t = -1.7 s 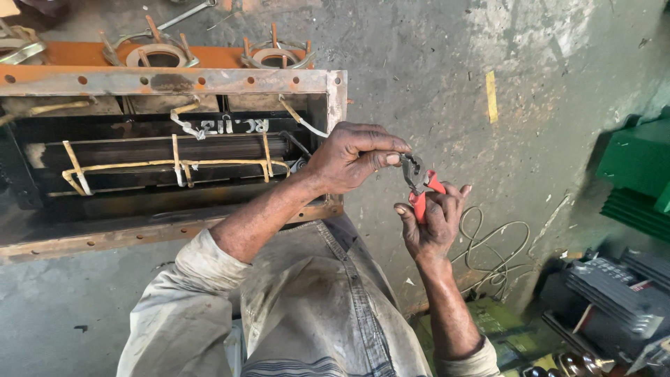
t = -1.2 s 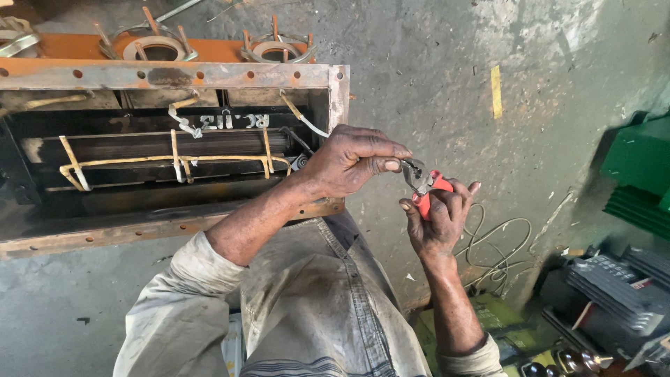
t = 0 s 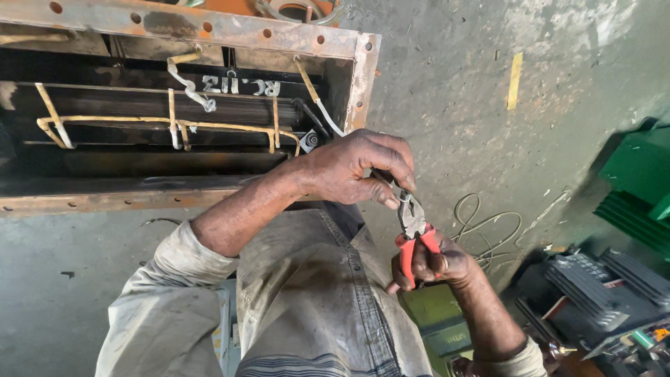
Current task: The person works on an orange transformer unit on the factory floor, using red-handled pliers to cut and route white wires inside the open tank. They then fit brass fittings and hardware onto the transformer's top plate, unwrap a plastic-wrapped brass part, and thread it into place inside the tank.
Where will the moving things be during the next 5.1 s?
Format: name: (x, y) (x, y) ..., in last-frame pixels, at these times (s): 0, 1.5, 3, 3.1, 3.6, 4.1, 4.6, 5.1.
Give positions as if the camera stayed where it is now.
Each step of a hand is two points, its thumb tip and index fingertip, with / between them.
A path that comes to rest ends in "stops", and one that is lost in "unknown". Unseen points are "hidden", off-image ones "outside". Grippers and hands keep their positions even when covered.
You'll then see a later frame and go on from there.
red-handled pliers: (415, 232) (422, 227) (433, 209) (440, 202) (428, 210) (528, 148) outside outside
white sleeved lead wire: (329, 118) (334, 117) (337, 116) (339, 115) (330, 78) hidden hidden hidden
left hand: (393, 208)/(411, 189) (412, 199)/(419, 184) (410, 192)/(412, 180) (412, 180)/(411, 165) (361, 54)/(372, 58) unknown
right hand: (446, 266)/(409, 252) (393, 267)/(404, 249) (415, 231)/(432, 219) (425, 232)/(434, 219) (411, 225)/(402, 215) (491, 169)/(491, 166) (625, 53)/(621, 65) outside

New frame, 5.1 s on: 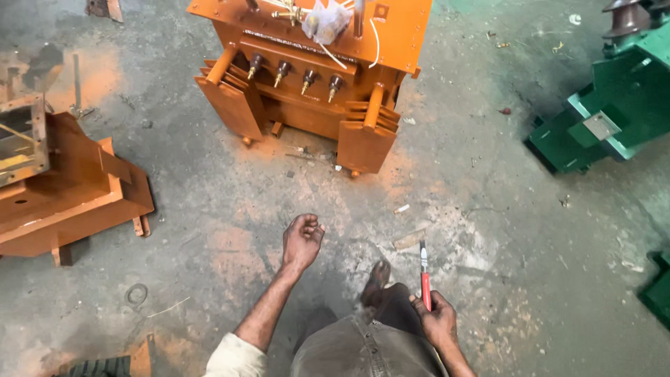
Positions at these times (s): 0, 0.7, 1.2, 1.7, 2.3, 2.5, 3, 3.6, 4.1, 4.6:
red-handled pliers: (425, 274) (446, 151) (430, 71) (373, 29) (368, 16) stops
threaded brass stud: hidden hidden hidden hidden (387, 61) (386, 56) (368, 39) (367, 44) (369, 46) (371, 39)
round brass cap: hidden hidden hidden hidden (389, 53) (390, 37) (383, 47) (372, 59) (372, 62) hidden
left hand: (322, 226)/(316, 217) (302, 18)/(297, 2) (278, 25)/(272, 15) (322, 166)/(312, 169) (390, 52)/(385, 48) (386, 42)/(382, 45) (372, 36)/(371, 46) (355, 61)/(364, 50) (354, 64)/(361, 55) (358, 45)/(360, 48)
right hand: (411, 297)/(417, 304) (437, 171)/(445, 177) (426, 93)/(435, 92) (386, 41)/(389, 34) (386, 49)/(380, 55) (384, 37)/(379, 35) (389, 48)/(371, 35) (393, 43)/(382, 57) (391, 53)/(379, 64) (389, 54)/(378, 66)

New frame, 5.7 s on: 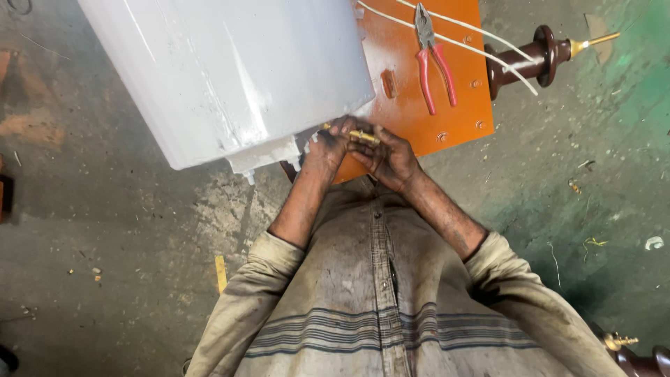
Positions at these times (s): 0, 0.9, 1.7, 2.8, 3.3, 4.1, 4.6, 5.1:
threaded brass stud: (354, 134) (350, 134) (353, 135) (353, 141) (342, 150) (394, 152) (412, 99) (393, 98)
threaded brass stud: hidden hidden hidden hidden (348, 112) (353, 107) (353, 107) (358, 96)
round brass cap: hidden hidden hidden hidden (330, 126) (355, 126) (369, 126) (383, 116)
left hand: (321, 109)/(330, 111) (309, 99)/(328, 103) (305, 102)/(324, 110) (311, 103)/(325, 111) (315, 108)/(336, 109) (400, 157)/(397, 157) (379, 130)/(366, 110) (365, 89)/(348, 69)
right hand: (377, 133)/(356, 125) (368, 128)/(352, 129) (375, 130)/(355, 130) (381, 139)/(355, 133) (382, 118)/(380, 96) (386, 145)/(388, 142) (402, 73)/(421, 74) (380, 147)/(388, 133)

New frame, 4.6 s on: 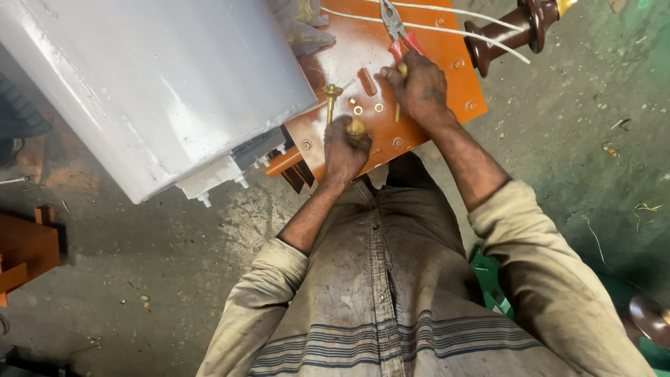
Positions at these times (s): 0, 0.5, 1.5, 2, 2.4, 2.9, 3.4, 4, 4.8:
threaded brass stud: (400, 91) (379, 95) (411, 89) stops
threaded brass stud: (330, 107) (335, 101) (326, 158) (329, 159) (333, 158) (336, 156) (341, 156) (339, 153) (346, 160)
round brass cap: (356, 129) (374, 114) stops
left hand: (368, 130)/(351, 112) (345, 92)/(324, 75) (308, 146)/(316, 155) (314, 150)/(315, 154) (315, 152)/(329, 160) (315, 146)/(323, 146) (323, 144)/(329, 135) (323, 139)/(331, 135) (327, 143)/(336, 147)
right hand: (382, 67)/(403, 64) (374, 147)/(380, 131) (349, 150)/(330, 144) (360, 156)/(340, 148) (357, 151)/(355, 158) (364, 156)/(361, 149) (371, 156)/(362, 146) (365, 157)/(349, 149) (364, 148)/(343, 150)

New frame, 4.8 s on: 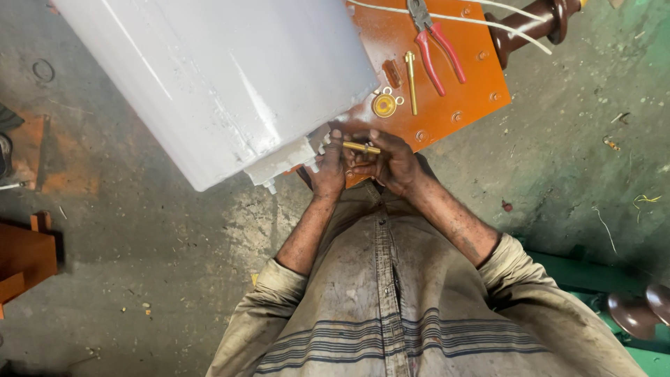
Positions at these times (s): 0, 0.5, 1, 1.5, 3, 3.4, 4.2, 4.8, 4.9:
threaded brass stud: (357, 147) (354, 142) (356, 141) (358, 146) (360, 156) (366, 142) (369, 111) (340, 129) (348, 121)
round brass cap: hidden hidden hidden hidden hidden (374, 136) (383, 116) (378, 118) (378, 118)
left hand: (336, 133)/(345, 137) (336, 132)/(342, 130) (340, 137)/(339, 127) (340, 135)/(352, 136) (343, 125)/(352, 128) (377, 129)/(381, 122) (380, 91)/(378, 97) (342, 93)/(336, 91) (355, 87)/(344, 85)
right hand: (373, 137)/(352, 140) (369, 144)/(346, 134) (376, 137)/(350, 140) (382, 148)/(357, 145) (388, 126)/(384, 113) (393, 133)/(373, 140) (371, 128)/(382, 91) (352, 2)/outside outside

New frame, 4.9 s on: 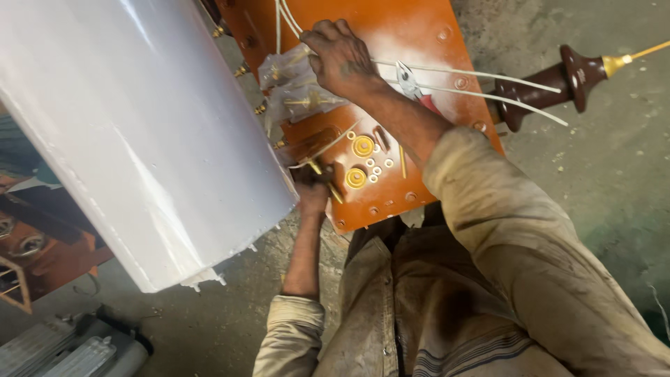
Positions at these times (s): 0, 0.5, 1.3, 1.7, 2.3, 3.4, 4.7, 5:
plastic-wrapped brass fitting: (288, 66) (313, 42) (366, 268) (346, 269) (337, 287) (329, 286) (278, 348) (288, 363)
left hand: (333, 150)/(326, 146) (326, 181)/(319, 173) (370, 259)/(374, 240) (354, 239)/(356, 235) (337, 241)/(353, 245) (334, 244)/(340, 252) (307, 315)/(307, 311) (314, 331)/(305, 330)
right hand: (310, 59)/(299, 36) (337, 49)/(340, 39) (384, 275)/(390, 260) (369, 277)/(366, 248) (353, 298)/(355, 274) (343, 293)/(348, 279) (307, 346)/(309, 340) (329, 373)/(334, 366)

